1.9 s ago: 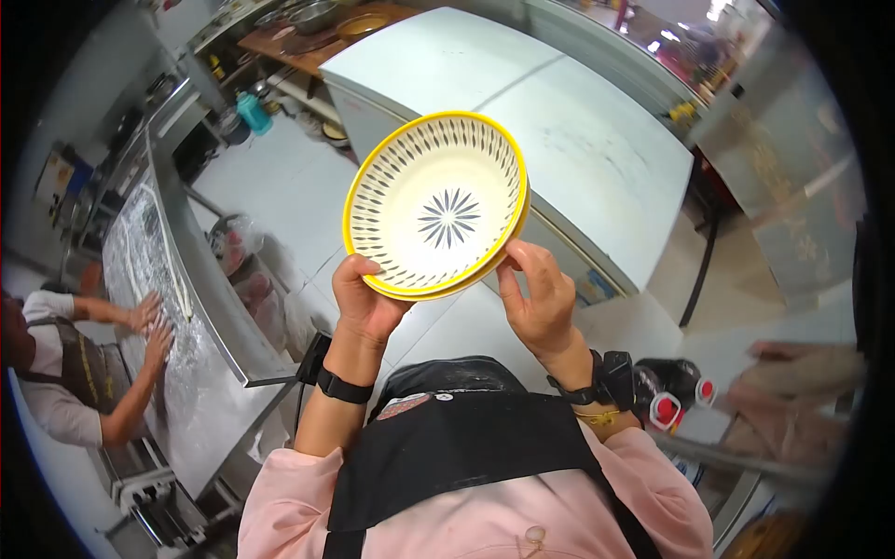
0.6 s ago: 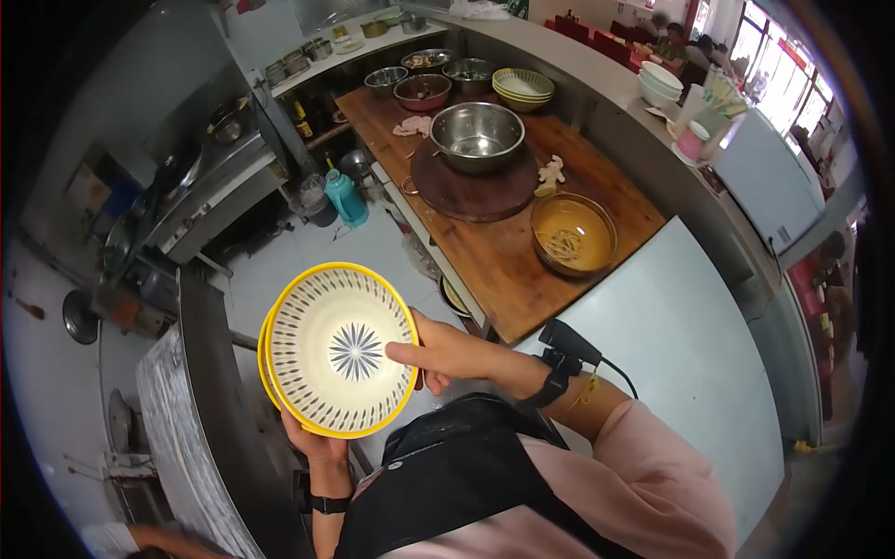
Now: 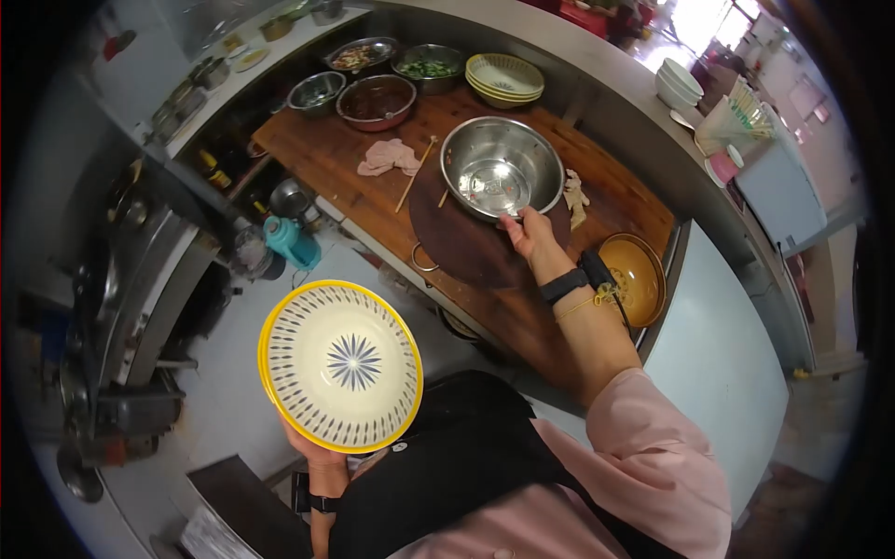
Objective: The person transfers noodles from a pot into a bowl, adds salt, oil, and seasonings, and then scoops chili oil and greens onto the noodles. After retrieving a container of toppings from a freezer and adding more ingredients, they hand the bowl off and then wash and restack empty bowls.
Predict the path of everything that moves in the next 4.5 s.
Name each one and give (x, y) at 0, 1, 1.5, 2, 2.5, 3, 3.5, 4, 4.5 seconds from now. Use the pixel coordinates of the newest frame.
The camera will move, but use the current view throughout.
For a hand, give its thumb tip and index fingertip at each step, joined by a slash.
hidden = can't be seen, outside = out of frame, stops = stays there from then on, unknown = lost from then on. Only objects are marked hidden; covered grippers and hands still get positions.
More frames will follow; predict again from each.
yellow-rimmed patterned bowl: (343, 365) (346, 202) (511, 176) (520, 129) stops
yellow-rimmed patterned bowl: (337, 368) (315, 180) (246, 201) (109, 276) (91, 363) (82, 431) (85, 461) (116, 485) (162, 480)
large steel mixing bowl: (501, 169) (599, 157) (599, 157) hidden hidden hidden hidden hidden hidden
left hand: (281, 401)/(304, 375) (271, 195)/(289, 188) (211, 229)/(225, 218) (101, 313)/(105, 301) (95, 381)/(96, 386) (87, 442)/(91, 451) (91, 472)/(95, 480) (121, 492)/(125, 502) (164, 486)/(171, 482)
right hand: (516, 203)/(510, 206) (367, 195)/(365, 206) (481, 194)/(468, 197) (146, 245)/(133, 250) (106, 345)/(105, 352) (89, 410)/(88, 419) (95, 446)/(96, 452) (102, 423)/(103, 427) (109, 412)/(110, 417)

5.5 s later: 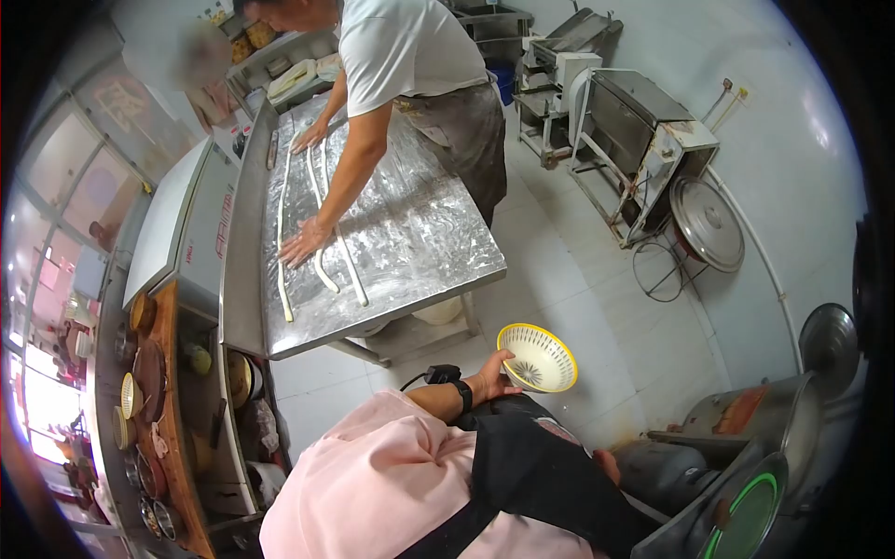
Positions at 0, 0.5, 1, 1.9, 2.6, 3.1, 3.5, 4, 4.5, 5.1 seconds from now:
yellow-rimmed patterned bowl: (537, 358) (538, 352) (561, 351) (689, 346) (792, 355) (808, 312) (798, 294) (806, 307) (803, 290) (805, 290)
wire strainer with wooden handle: (745, 520) (745, 520) (745, 520) (755, 518) (795, 500) (812, 444) (803, 417) (806, 408) (794, 450) (803, 422)
left hand: (513, 354)/(519, 359) (513, 349)/(519, 354) (533, 347)/(546, 350) (676, 326)/(681, 343) (787, 331)/(788, 346) (803, 288)/(804, 303) (793, 273)/(794, 286) (799, 285)/(802, 299) (795, 271)/(797, 282) (797, 269)/(800, 281)
right hand: (593, 464)/(594, 454) (591, 455)/(592, 447) (586, 448)/(589, 446) (715, 549)/(721, 520) (773, 438)/(760, 470) (799, 427)/(808, 437) (799, 411)/(805, 420) (810, 418)/(814, 423) (797, 448)/(796, 456) (812, 412)/(811, 410)

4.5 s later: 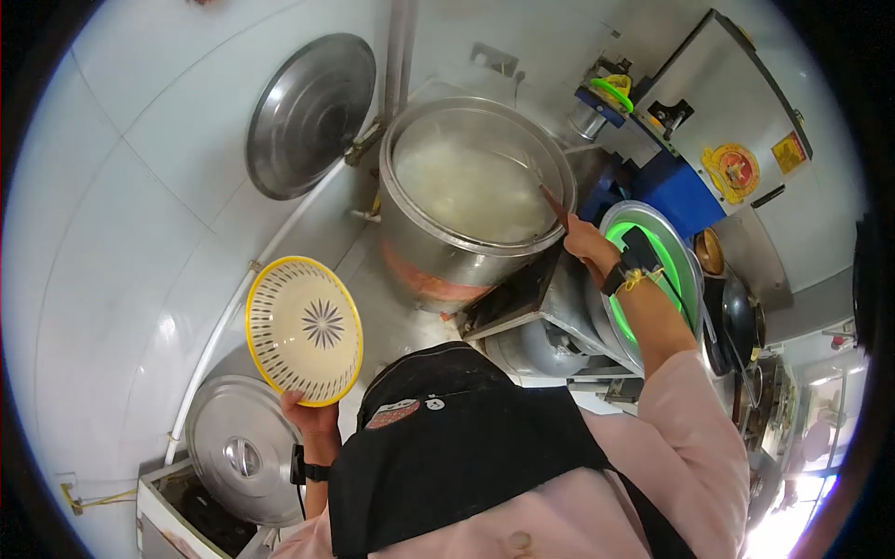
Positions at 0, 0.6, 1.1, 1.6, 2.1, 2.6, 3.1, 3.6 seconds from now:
yellow-rimmed patterned bowl: (305, 331) (300, 323) (356, 299) (394, 310) (461, 330) (464, 330) (431, 325) (444, 327)
wire strainer with wooden handle: (501, 175) (484, 190) (492, 158) (471, 195) (496, 208) stops
left hand: (300, 393)/(297, 353) (291, 386)/(290, 345) (330, 359)/(342, 317) (361, 361)/(372, 326) (416, 372)/(432, 342) (422, 358)/(444, 339) (375, 344)/(398, 329) (376, 339)/(395, 325)
right hand: (573, 239)/(572, 224) (551, 252)/(552, 260) (547, 319)/(547, 287) (540, 352)/(550, 318) (525, 377)/(542, 351) (539, 375)/(548, 359) (526, 381)/(535, 371) (517, 384)/(525, 374)

